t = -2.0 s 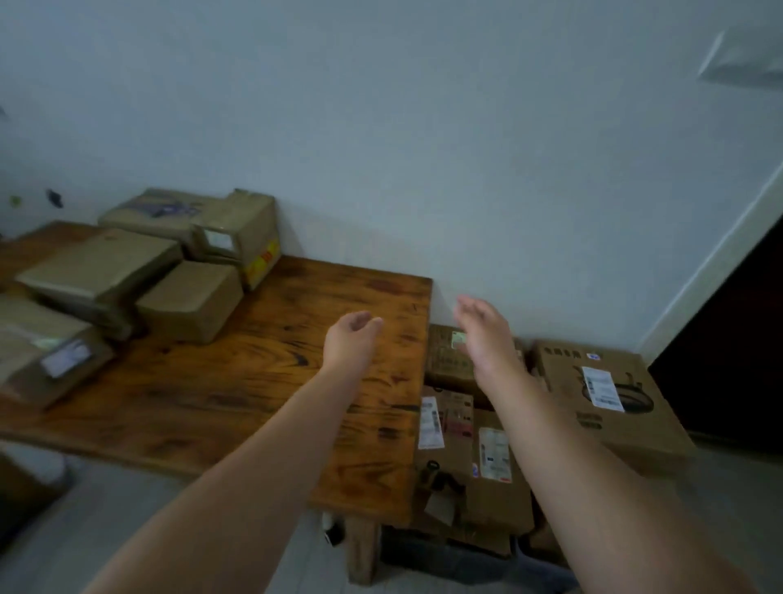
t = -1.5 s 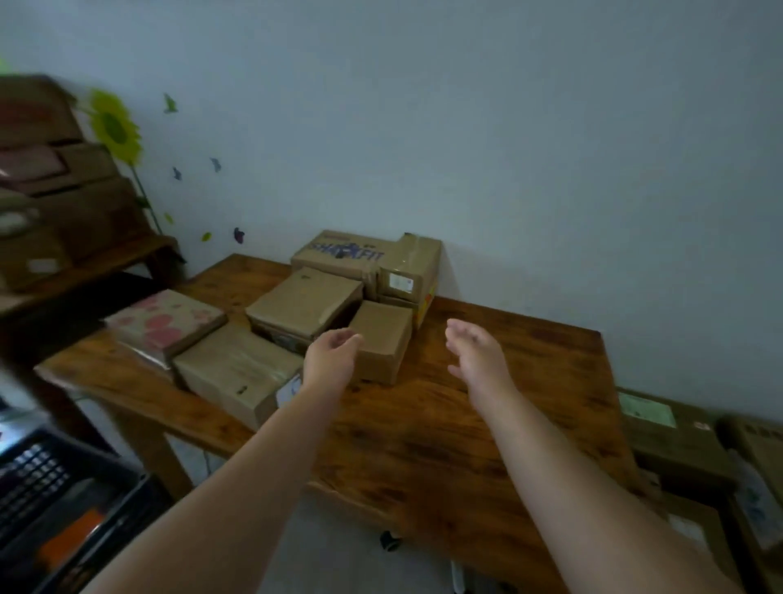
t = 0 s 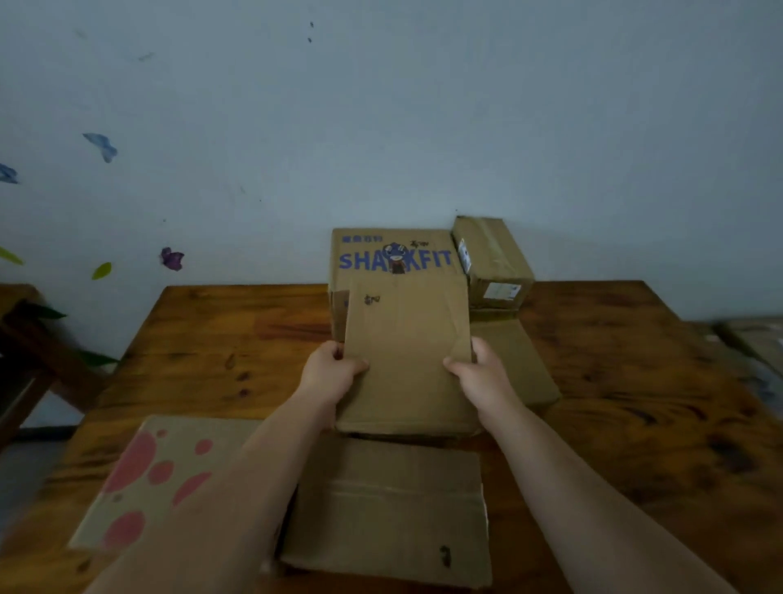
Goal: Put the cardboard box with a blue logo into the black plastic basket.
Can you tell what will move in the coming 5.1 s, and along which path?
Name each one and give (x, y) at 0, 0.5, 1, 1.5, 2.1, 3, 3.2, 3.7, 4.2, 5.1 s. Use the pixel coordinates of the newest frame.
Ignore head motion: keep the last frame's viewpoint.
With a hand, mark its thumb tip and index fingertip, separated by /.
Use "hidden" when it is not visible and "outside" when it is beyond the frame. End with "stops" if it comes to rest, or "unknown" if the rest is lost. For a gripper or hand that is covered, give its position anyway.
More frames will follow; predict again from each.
cardboard box with blue-marked label and handwriting: (405, 353) (411, 330) (421, 319) (424, 315) (414, 315) (431, 347) (436, 369) (439, 355) (434, 298) (442, 296)
left hand: (366, 358)/(357, 353) (301, 270)/(353, 315) (354, 298)/(370, 311) (382, 308)/(385, 310) (371, 312)/(359, 304) (369, 269)/(320, 238) (406, 288)/(413, 247) (371, 282)/(377, 286) (349, 304)/(361, 310) (374, 275)/(392, 269)
right hand: (447, 351)/(450, 337) (459, 348)/(469, 330) (500, 277)/(467, 294) (521, 296)/(470, 310) (475, 345)/(460, 326) (484, 295)/(489, 319) (448, 297)/(451, 306) (473, 291)/(478, 251) (479, 298)/(479, 303) (513, 294)/(518, 274)

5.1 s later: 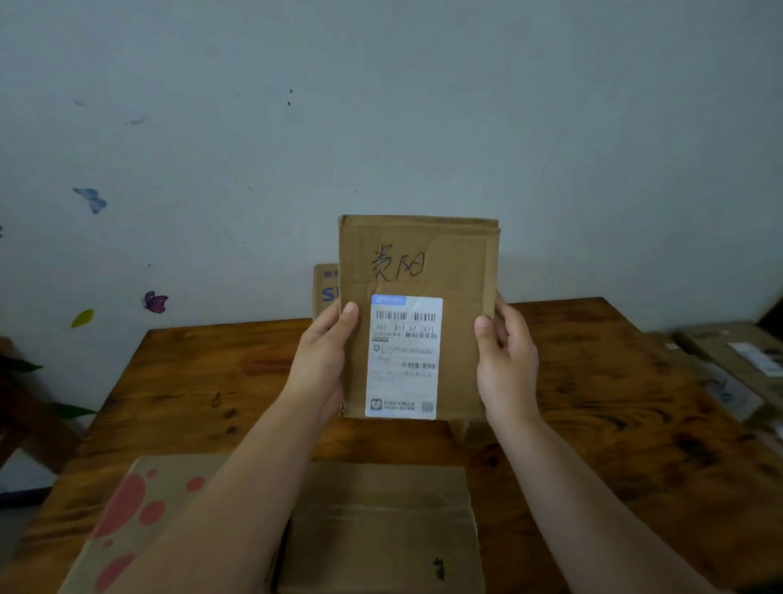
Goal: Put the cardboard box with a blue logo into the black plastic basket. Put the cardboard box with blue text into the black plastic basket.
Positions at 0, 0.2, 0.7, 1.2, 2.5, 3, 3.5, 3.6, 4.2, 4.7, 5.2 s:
cardboard box with blue-marked label and handwriting: (417, 318) (450, 334) (774, 399) outside (778, 412) (731, 426) (729, 426) (726, 426) (754, 418) outside outside
left hand: (355, 303)/(372, 297) (393, 308)/(409, 308) (694, 356)/(690, 355) outside (751, 403)/(731, 403) (711, 418)/(689, 416) (703, 411)/(695, 416) (700, 411)/(692, 416) (725, 394)/(702, 395) outside outside/(758, 375)
right hand: (479, 312)/(482, 295) (514, 330)/(515, 326) outside outside outside (764, 412)/(766, 415) (757, 406)/(746, 408) (754, 407)/(744, 408) (781, 397)/(771, 396) outside outside

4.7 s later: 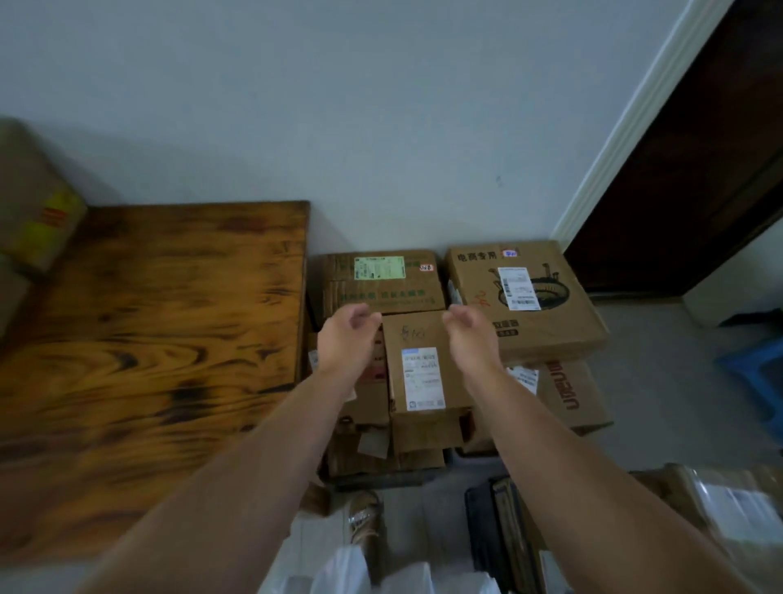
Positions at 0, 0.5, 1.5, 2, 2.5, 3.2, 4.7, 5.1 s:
left hand: (374, 310)/(363, 301) (32, 336)/(34, 321) outside outside outside outside outside outside
right hand: (446, 309)/(446, 301) (195, 307)/(206, 290) outside outside outside outside outside outside

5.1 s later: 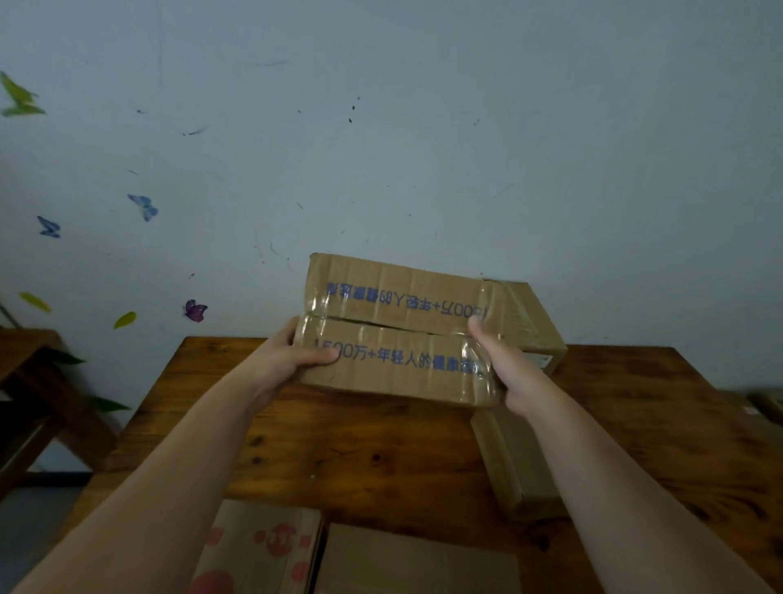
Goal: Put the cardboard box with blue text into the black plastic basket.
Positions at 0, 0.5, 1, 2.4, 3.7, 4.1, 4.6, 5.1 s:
cardboard box with blue SHARKFIT text: (399, 331) (389, 346) (397, 320) (386, 318) outside outside outside outside
left hand: (347, 364)/(330, 327) (295, 285)/(327, 316) (311, 341)/(316, 331) (303, 299)/(316, 317) outside outside outside outside
right hand: (460, 312)/(455, 331) (442, 353)/(458, 331) (485, 337)/(467, 333) (481, 322)/(474, 323) outside outside outside outside

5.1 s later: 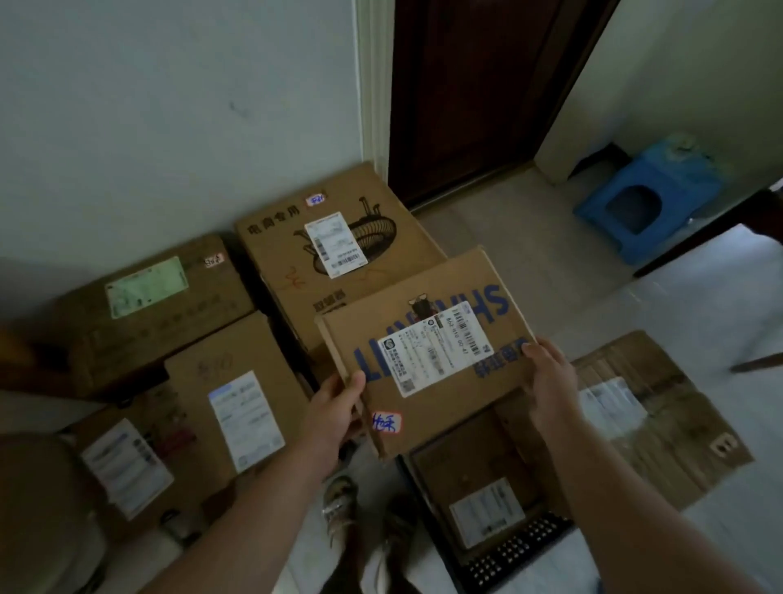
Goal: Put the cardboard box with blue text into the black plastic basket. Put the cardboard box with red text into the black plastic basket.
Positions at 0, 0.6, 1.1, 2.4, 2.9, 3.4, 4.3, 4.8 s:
cardboard box with blue SHARKFIT text: (428, 350) (394, 358) (393, 360) (364, 431) (364, 431) hidden hidden hidden
left hand: (362, 370)/(362, 372) (332, 378)/(337, 388) (334, 379)/(334, 388) (131, 493)/(148, 462) unknown
right hand: (523, 346)/(514, 342) (475, 346)/(468, 344) (470, 350)/(468, 344) (350, 441)/(355, 409) unknown

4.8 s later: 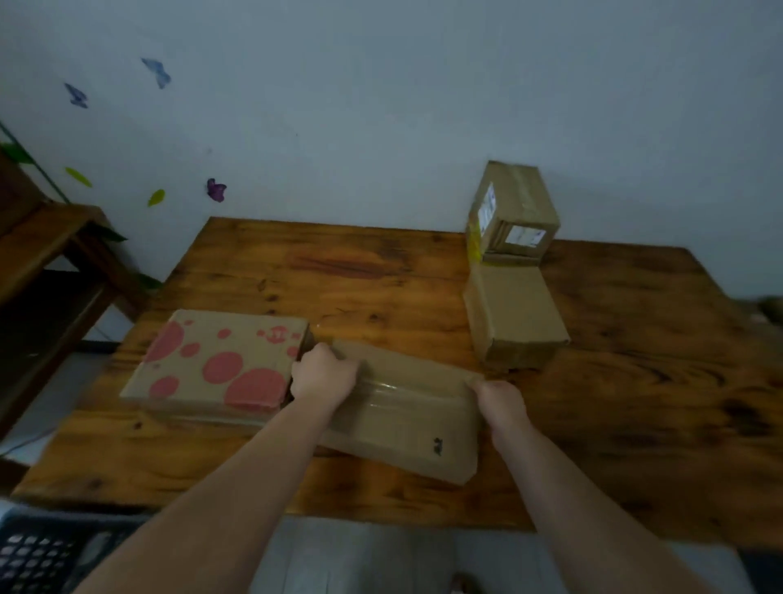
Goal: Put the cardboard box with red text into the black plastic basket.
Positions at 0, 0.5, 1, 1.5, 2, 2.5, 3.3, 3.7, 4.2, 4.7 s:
long taped cardboard box with red-bordered sticker: (394, 409) (411, 395) (417, 349) (425, 336) (416, 310) (410, 284) (405, 275) (409, 288) (423, 295) (602, 364)
left hand: (356, 354)/(333, 356) (342, 309)/(321, 340) (348, 301)/(322, 310) (365, 296)/(342, 300) (342, 291)/(321, 298) (330, 289)/(324, 286) (392, 292)/(370, 272) (389, 308)/(375, 271) (380, 277)/(385, 269) (613, 327)/(580, 321)
right hand: (467, 377)/(478, 384) (497, 338)/(492, 370) (491, 334)/(507, 335) (506, 311)/(512, 334) (516, 304)/(515, 316) (498, 316)/(517, 312) (478, 316)/(493, 291) (469, 350)/(474, 286) (471, 361)/(471, 299) (689, 448)/(660, 390)

